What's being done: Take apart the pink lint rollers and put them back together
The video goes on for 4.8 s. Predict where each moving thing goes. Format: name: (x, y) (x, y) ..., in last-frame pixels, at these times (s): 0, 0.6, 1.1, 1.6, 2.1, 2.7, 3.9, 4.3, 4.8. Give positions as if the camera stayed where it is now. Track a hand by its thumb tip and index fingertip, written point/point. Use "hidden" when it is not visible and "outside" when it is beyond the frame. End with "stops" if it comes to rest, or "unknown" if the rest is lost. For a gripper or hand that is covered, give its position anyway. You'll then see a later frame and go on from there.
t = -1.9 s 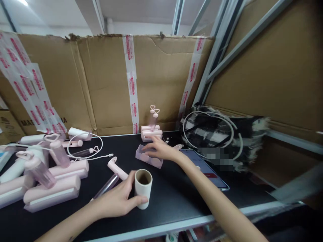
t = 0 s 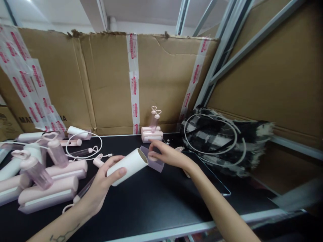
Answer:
white lint roll: (128, 167) (134, 182) (135, 178) (136, 178) (134, 182) (133, 180) (142, 172) (132, 167) (132, 177)
pink roller frame with heart handle: (99, 163) (99, 163) (99, 163) (99, 163) (99, 163) (99, 163) (115, 185) (121, 181) (124, 186)
round pink end cap: (147, 165) (130, 169) hidden hidden hidden hidden (135, 154) (118, 159) hidden
left hand: (126, 168)/(122, 158) (136, 182)/(134, 167) (135, 183)/(135, 168) (136, 186)/(135, 170) (137, 185)/(136, 170) (134, 182)/(136, 169) (115, 159)/(116, 156) (114, 152)/(121, 152) (122, 162)/(122, 161)
right hand: (151, 153)/(151, 152) (133, 176)/(122, 164) (133, 181)/(124, 158) (182, 146)/(183, 151) (136, 172)/(126, 168) (129, 177)/(122, 163) (135, 169)/(137, 153) (124, 160)/(127, 156) (123, 164)/(128, 166)

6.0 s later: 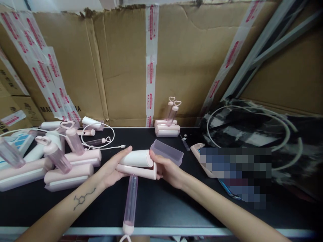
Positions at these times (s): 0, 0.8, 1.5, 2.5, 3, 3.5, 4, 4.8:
white lint roll: (136, 159) (138, 159) (138, 159) (139, 158) (155, 153) (157, 172) (147, 172) (141, 128)
pink roller frame with heart handle: (136, 172) (139, 171) (138, 169) (148, 161) (157, 145) (157, 162) (151, 163) (144, 123)
translucent purple roller cover: (168, 152) (168, 152) (168, 152) (168, 152) (168, 152) (158, 178) (151, 177) (142, 131)
left hand: (131, 148)/(136, 153) (133, 152)/(137, 154) (133, 152)/(130, 153) (125, 142)/(142, 148) (144, 173)/(131, 146) (147, 182)/(145, 163) (142, 173)/(137, 152) (141, 174)/(136, 154)
right hand: (148, 150)/(146, 163) (149, 148)/(148, 159) (150, 147)/(154, 160) (149, 163)/(140, 155) (158, 140)/(153, 141) (155, 154)/(154, 157) (150, 172)/(145, 150) (145, 125)/(148, 118)

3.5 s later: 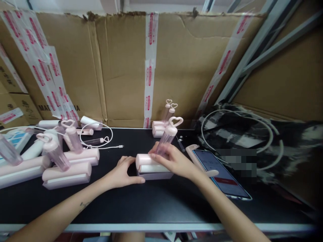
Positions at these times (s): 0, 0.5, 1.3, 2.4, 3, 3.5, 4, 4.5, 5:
white lint roll: (154, 169) (144, 170) (139, 128) (142, 128) hidden hidden hidden hidden hidden
pink roller frame with heart handle: (154, 160) (148, 162) (142, 124) (145, 122) stops
translucent purple roller cover: (154, 175) (148, 174) (140, 131) (142, 131) hidden hidden hidden hidden hidden
pink lint roller with cover: (67, 175) (67, 175) (67, 175) (148, 165) (143, 137) (138, 140) (138, 140) (140, 141) (146, 139)
pink lint roller with cover: (81, 157) (81, 157) (81, 157) (147, 151) (141, 129) (145, 129) stops
pink lint roller with cover: (21, 171) (21, 171) (21, 171) (21, 171) (21, 171) (12, 171) (77, 143) (120, 124) (126, 125)
translucent purple handle with heart loop: hidden hidden hidden (59, 157) (59, 157) (64, 157) (86, 177) (123, 181) (123, 181)
left hand: (144, 180)/(142, 162) (139, 171)/(135, 152) (139, 173)/(133, 153) (155, 222)/(161, 220) (97, 171)/(106, 151) (20, 168)/outside unknown
right hand: (152, 153)/(151, 155) (147, 170)/(143, 149) (143, 126)/(146, 118) (155, 175)/(150, 147) (144, 142)/(147, 124) (78, 162)/(75, 148) (102, 174)/(100, 171) (139, 150)/(139, 140) (150, 143)/(150, 139)

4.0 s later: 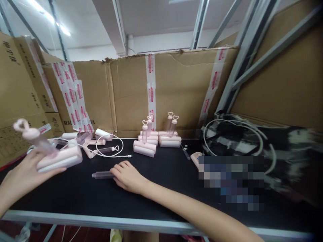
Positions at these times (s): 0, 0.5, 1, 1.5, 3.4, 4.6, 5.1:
pink lint roller with cover: (144, 149) (146, 149) (152, 148) (134, 144) (131, 140) stops
pink lint roller with cover: (97, 149) (129, 135) (134, 137) (133, 134) stops
translucent purple handle with heart loop: (105, 175) (134, 179) (134, 179) (134, 179) (148, 170) (162, 161) (169, 155)
white lint roll: (74, 144) (74, 144) (74, 144) (74, 144) (107, 184) (146, 143) (146, 143)
translucent purple roller cover: (76, 159) (76, 159) (76, 159) (76, 159) (110, 195) (149, 146) (149, 146)
white lint roll: hidden hidden hidden hidden hidden (101, 121) (131, 173)
translucent purple roller cover: hidden hidden hidden hidden hidden (101, 125) (139, 179)
right hand: (116, 177)/(113, 174) (146, 157)/(145, 148) (156, 151)/(156, 148) (139, 147)/(140, 144) (154, 175)/(149, 167) (166, 166)/(164, 162) (173, 159)/(171, 155)

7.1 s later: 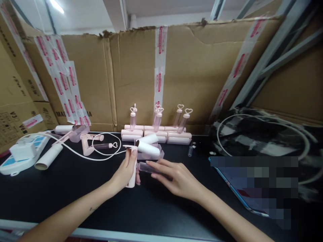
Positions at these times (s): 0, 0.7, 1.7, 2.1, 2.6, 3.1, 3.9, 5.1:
translucent purple handle with heart loop: (149, 168) (150, 178) (119, 183) (109, 182) (93, 180) stops
pink U-shaped roller frame: (132, 168) (134, 166) (139, 188) (117, 186) (113, 196) stops
white lint roll: (148, 149) (148, 149) (145, 146) (148, 168) (154, 172) (154, 172) (151, 176) (142, 178)
round pink end cap: hidden hidden hidden hidden hidden hidden (150, 164) (136, 174)
left hand: (136, 151)/(138, 156) (142, 156)/(144, 157) (139, 182)/(138, 166) (123, 185)/(124, 164) unknown
right hand: (155, 174)/(146, 163) (156, 178)/(145, 175) (145, 149)/(140, 138) (151, 168)/(144, 144) (146, 150)/(143, 149) (143, 150)/(143, 147) (158, 173)/(147, 166) (147, 148)/(149, 145)

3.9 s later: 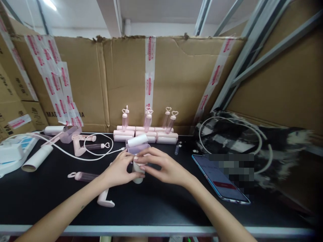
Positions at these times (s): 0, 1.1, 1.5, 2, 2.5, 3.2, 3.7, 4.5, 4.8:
translucent purple handle with heart loop: (87, 177) (87, 177) (87, 177) (87, 177) (87, 177) (87, 177) (99, 171) (130, 198) (127, 203)
pink U-shaped roller frame: (104, 194) (104, 194) (104, 194) (104, 194) (104, 194) (104, 194) (112, 176) (144, 185) (138, 187)
white lint roll: (139, 171) (131, 173) (136, 174) (139, 173) (137, 171) (136, 169) (139, 167) (150, 174) (142, 176)
round pink end cap: (138, 159) (125, 170) (119, 172) hidden hidden hidden hidden hidden hidden
round pink end cap: hidden hidden (149, 139) (142, 158) (139, 160) (137, 158) (141, 154) (135, 163) (127, 165)
left hand: (144, 175)/(142, 161) (128, 179)/(136, 162) (127, 182)/(134, 166) (141, 183)/(144, 160) (139, 181)/(141, 159) (129, 178)/(134, 155) (121, 158)/(124, 154) (138, 169)/(140, 155) (139, 164)/(138, 159)
right hand: (144, 167)/(135, 161) (137, 147)/(139, 144) (145, 144)/(149, 147) (145, 154)/(138, 152) (140, 163)/(137, 154) (137, 172)/(130, 157) (137, 171)/(137, 146) (141, 162)/(142, 163) (143, 152)/(141, 161)

